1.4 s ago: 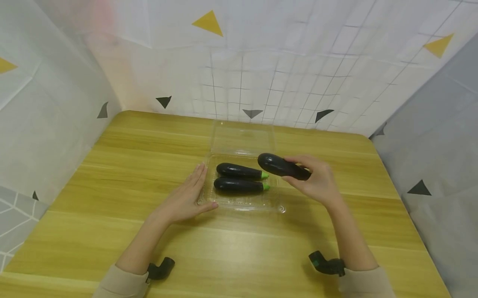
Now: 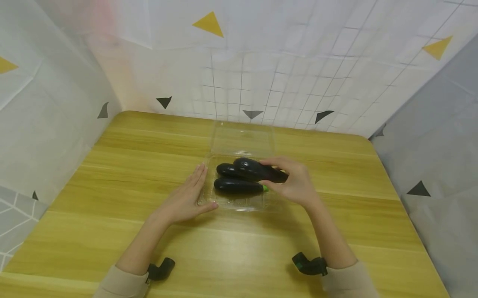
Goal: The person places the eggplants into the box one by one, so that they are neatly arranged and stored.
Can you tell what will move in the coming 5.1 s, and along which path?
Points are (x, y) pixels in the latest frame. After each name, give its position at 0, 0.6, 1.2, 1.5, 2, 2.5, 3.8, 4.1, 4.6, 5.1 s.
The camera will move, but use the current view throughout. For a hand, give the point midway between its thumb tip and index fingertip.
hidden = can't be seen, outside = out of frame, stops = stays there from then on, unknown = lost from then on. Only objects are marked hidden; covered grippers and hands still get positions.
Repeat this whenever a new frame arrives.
dark purple eggplant: (259, 171) (249, 175) (239, 184) (234, 191) (234, 193) (234, 194) (234, 198) stops
right hand: (266, 174) (256, 178) (245, 187) (240, 193) (239, 196) (239, 196) (245, 193) (250, 188) (261, 180) (275, 169)

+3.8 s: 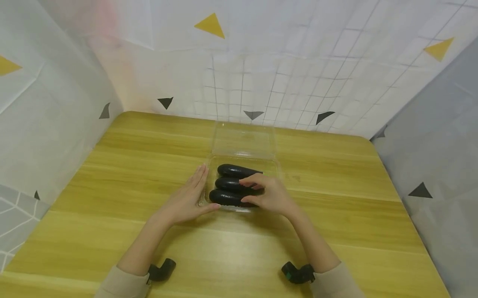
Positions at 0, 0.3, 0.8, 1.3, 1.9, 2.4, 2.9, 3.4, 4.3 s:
right hand: (246, 193) (251, 189) (262, 181) (276, 170) (282, 165) (282, 166) (282, 166) stops

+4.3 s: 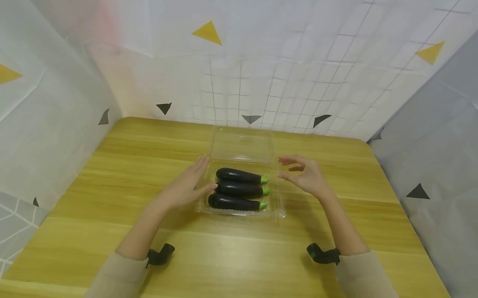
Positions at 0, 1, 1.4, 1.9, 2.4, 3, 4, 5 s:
left hand: (217, 170) (217, 161) (217, 160) (217, 158) (216, 156) (219, 153) (216, 147) (213, 148)
right hand: (283, 167) (283, 166) (283, 165) (282, 162) (280, 160) (279, 158) (279, 162) (285, 156)

